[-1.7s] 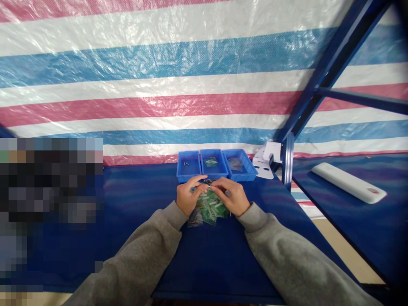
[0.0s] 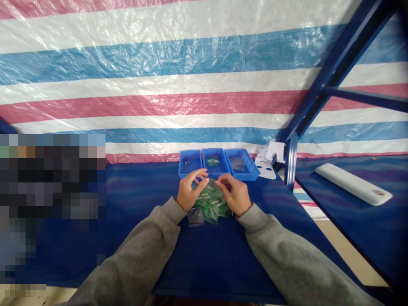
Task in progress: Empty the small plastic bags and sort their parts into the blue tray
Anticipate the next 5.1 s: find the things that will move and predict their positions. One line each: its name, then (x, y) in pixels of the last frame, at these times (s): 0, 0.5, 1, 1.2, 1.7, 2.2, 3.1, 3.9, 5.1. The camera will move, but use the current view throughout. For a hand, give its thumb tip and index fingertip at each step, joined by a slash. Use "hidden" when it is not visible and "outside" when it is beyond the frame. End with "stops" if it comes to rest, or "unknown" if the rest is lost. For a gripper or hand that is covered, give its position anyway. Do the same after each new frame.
left hand: (207, 181)/(208, 172) (211, 185)/(211, 183) (210, 184)/(211, 184) (211, 184)/(211, 183) (211, 185)/(210, 189) (210, 183)/(206, 175) (209, 183)/(205, 176) (208, 181)/(210, 180) (208, 181)/(207, 175)

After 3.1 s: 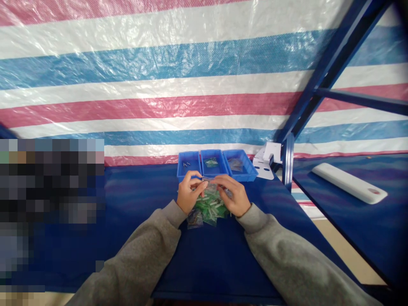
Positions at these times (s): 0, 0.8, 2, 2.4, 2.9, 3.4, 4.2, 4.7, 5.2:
left hand: (208, 185)/(204, 177) (206, 183)/(208, 181) (206, 183)/(205, 177) (208, 184)/(205, 180) (207, 182)/(207, 182) (204, 182)/(205, 183) (200, 179)/(201, 178) (200, 179)/(203, 180) (206, 183)/(208, 178)
right hand: (218, 188)/(210, 184) (219, 185)/(214, 182) (218, 186)/(212, 182) (221, 184)/(213, 178) (217, 187)/(210, 182) (215, 186)/(215, 191) (218, 185)/(218, 184) (217, 184)/(215, 185) (219, 180)/(217, 182)

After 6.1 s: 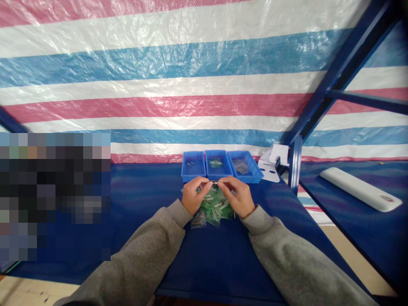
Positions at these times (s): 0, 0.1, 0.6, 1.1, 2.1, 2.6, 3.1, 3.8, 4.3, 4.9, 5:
left hand: (211, 185)/(211, 186) (211, 185)/(211, 186) (209, 183)/(210, 182) (213, 186)/(211, 182) (211, 185)/(211, 186) (209, 183)/(210, 184) (210, 184)/(215, 180) (213, 186)/(212, 183) (206, 182)/(209, 177) (201, 178)/(205, 177) (203, 180)/(208, 180)

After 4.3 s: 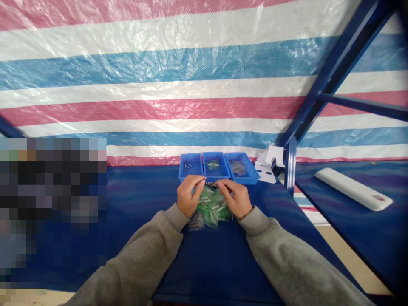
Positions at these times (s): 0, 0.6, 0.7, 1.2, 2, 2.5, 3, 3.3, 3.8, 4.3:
left hand: (203, 184)/(206, 179) (198, 180)/(203, 179) (200, 182)/(206, 182) (203, 184)/(209, 184) (211, 189)/(212, 186) (210, 187)/(210, 187) (205, 184)/(209, 180) (207, 185)/(210, 180) (208, 185)/(207, 181) (210, 186)/(212, 186)
right hand: (220, 186)/(215, 185) (215, 186)/(214, 186) (212, 186)/(212, 186) (212, 184)/(212, 186) (221, 184)/(221, 186) (219, 185)/(217, 187) (221, 184)/(216, 183) (219, 186)/(215, 182) (216, 182)/(215, 188) (225, 181)/(220, 184)

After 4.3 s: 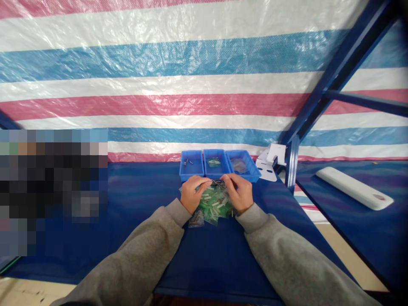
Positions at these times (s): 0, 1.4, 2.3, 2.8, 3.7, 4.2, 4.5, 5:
small green bag of white parts: hidden hidden hidden (211, 193) (207, 192) (210, 187) (216, 179) (213, 181)
left hand: (210, 183)/(212, 183) (205, 179)/(209, 179) (213, 186)/(214, 183) (205, 181)/(209, 177) (199, 177)/(204, 180) (201, 177)/(203, 169) (211, 183)/(210, 172) (208, 181)/(210, 181)
right hand: (226, 177)/(221, 181) (223, 182)/(217, 180) (220, 183)/(217, 187) (220, 182)/(218, 190) (204, 197)/(208, 190) (215, 183)/(215, 185) (225, 178)/(224, 179) (217, 183)/(217, 185)

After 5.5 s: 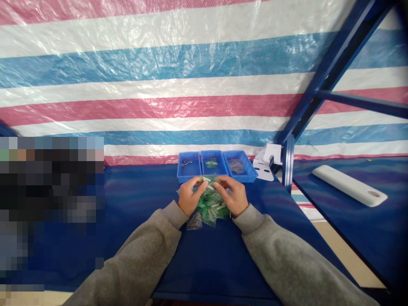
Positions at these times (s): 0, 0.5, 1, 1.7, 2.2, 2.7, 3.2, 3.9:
left hand: (207, 185)/(207, 185) (205, 183)/(200, 175) (206, 183)/(202, 177) (208, 184)/(209, 184) (208, 184)/(207, 182) (208, 185)/(209, 181) (205, 182)/(203, 177) (204, 181)/(200, 174)
right hand: (215, 185)/(215, 182) (216, 185)/(214, 181) (220, 185)/(212, 176) (217, 185)/(215, 177) (220, 183)/(217, 176) (217, 184)/(215, 183) (221, 184)/(213, 174) (220, 185)/(214, 174)

